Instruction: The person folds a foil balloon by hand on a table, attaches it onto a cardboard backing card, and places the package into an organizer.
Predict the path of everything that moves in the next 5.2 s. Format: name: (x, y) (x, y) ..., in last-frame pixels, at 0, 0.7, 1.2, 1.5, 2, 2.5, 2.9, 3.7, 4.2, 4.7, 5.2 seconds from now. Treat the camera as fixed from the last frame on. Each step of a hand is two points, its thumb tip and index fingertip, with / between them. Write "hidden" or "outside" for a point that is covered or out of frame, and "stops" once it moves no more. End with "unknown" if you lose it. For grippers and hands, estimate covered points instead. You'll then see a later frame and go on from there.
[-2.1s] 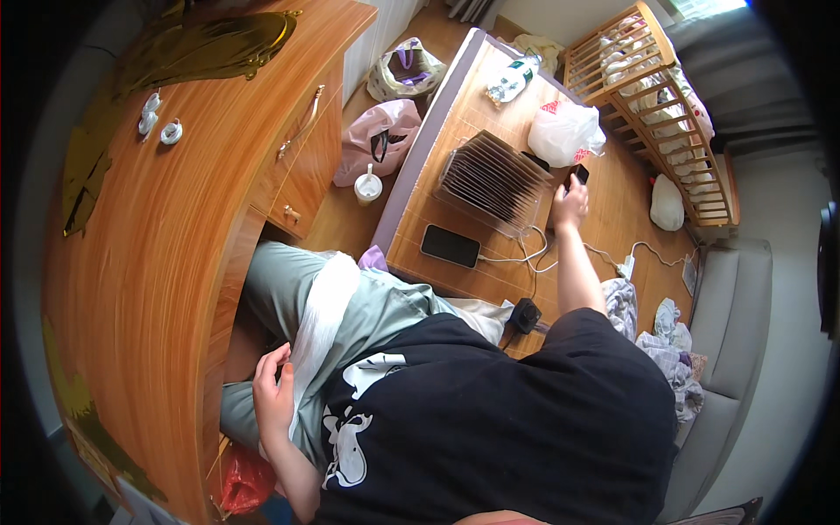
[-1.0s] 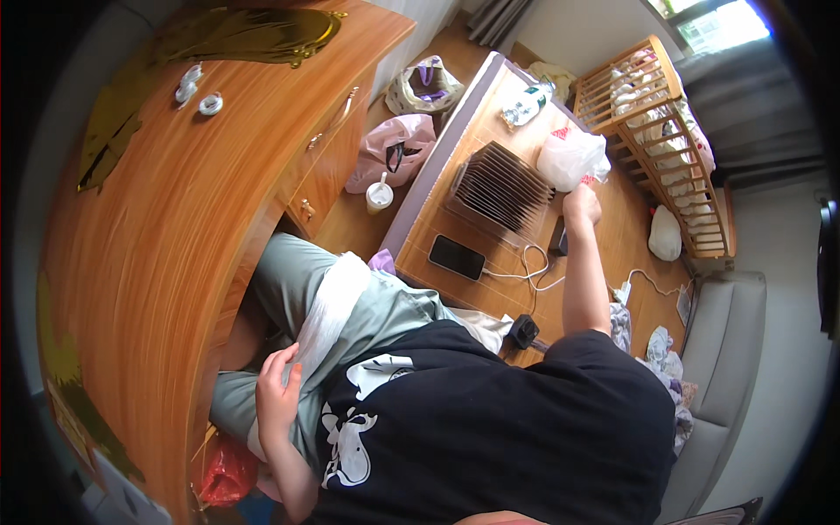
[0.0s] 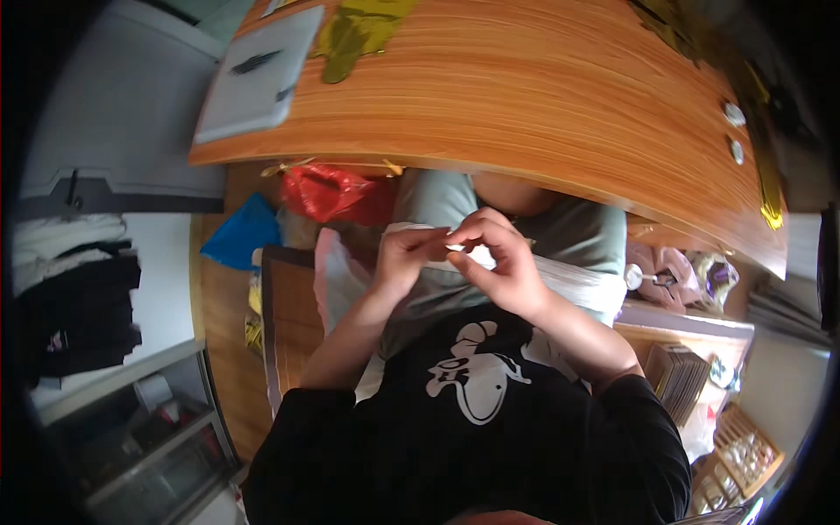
stack of gold foil balloons: (676, 29) (676, 29) (676, 29) (676, 29) (676, 29) (676, 29) (676, 29) (676, 29) (676, 29) (671, 19) (669, 10)
red plastic bag: (336, 193) (336, 193) (332, 196) (334, 200) (331, 210) (332, 213) (334, 210) (345, 200) (319, 152) stops
left hand: (437, 242)/(446, 232) (317, 197)/(315, 192) (335, 197)/(340, 198) (320, 201)/(325, 197) (301, 191)/(298, 184) (302, 196)/(300, 194) (300, 208)/(299, 203) (319, 201)/(312, 207) (320, 135)/(335, 98) (300, 109)/(328, 58) unknown
right hand: (455, 255)/(451, 244) (484, 261)/(481, 256) (479, 270)/(474, 264) (481, 268)/(476, 262) (482, 267)/(478, 262) (483, 269)/(478, 263) (590, 362)/(606, 363) (736, 156)/(740, 141) (686, 48)/(691, 33) (710, 35)/(703, 25) (671, 30)/(664, 14)

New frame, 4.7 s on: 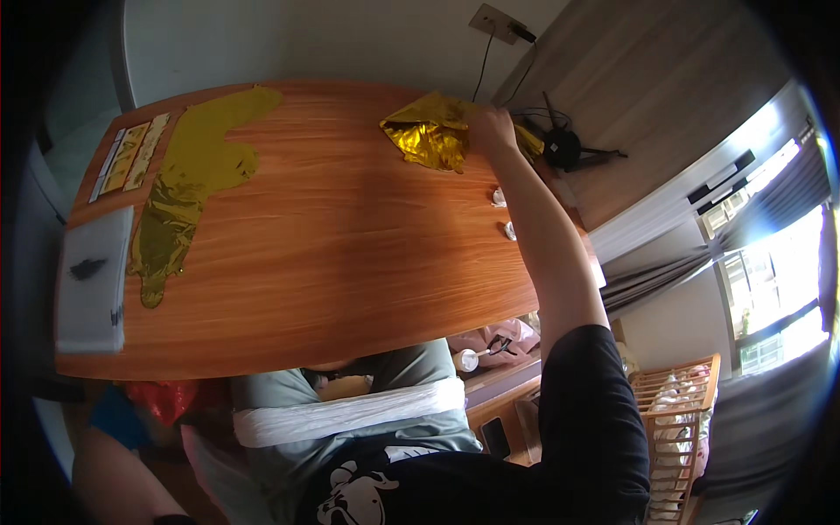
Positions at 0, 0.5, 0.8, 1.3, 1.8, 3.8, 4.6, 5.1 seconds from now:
gold foil letter A balloon: (436, 134) (432, 131) (431, 126) (421, 127) (426, 134) (678, 89) (602, 394) (423, 315)
stack of gold foil balloons: (433, 131) (429, 124) (420, 121) (407, 120) (406, 120) (470, 129) (426, 131) (426, 131)
left hand: (153, 399)/(154, 357) (154, 459)/(159, 345) (442, 162)/(445, 126) (415, 166)/(406, 155) (415, 163)/(406, 143) (434, 161)/(412, 133) (562, 370)/(587, 278) (344, 334)/(340, 333)
right hand: (474, 127)/(467, 120) (434, 142)/(428, 127) (438, 174)/(429, 152) (427, 179)/(415, 162) (426, 144)/(426, 146) (714, 86)/(723, 85) (697, 428)/(710, 422) (523, 197)/(518, 180)

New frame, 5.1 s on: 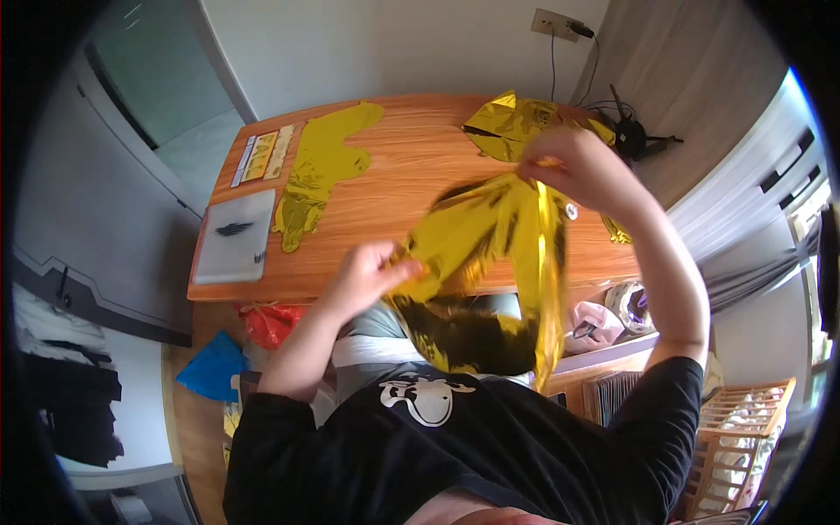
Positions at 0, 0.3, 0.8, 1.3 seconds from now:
gold foil letter A balloon: (486, 269) (430, 228) (429, 216) (429, 216)
left hand: (418, 266)/(418, 269) (387, 207)/(372, 221) (440, 270)/(432, 229) (477, 275)/(459, 233)
right hand: (532, 176)/(531, 165) (465, 213)/(465, 188) (547, 217)/(553, 190) (557, 344)/(555, 353)

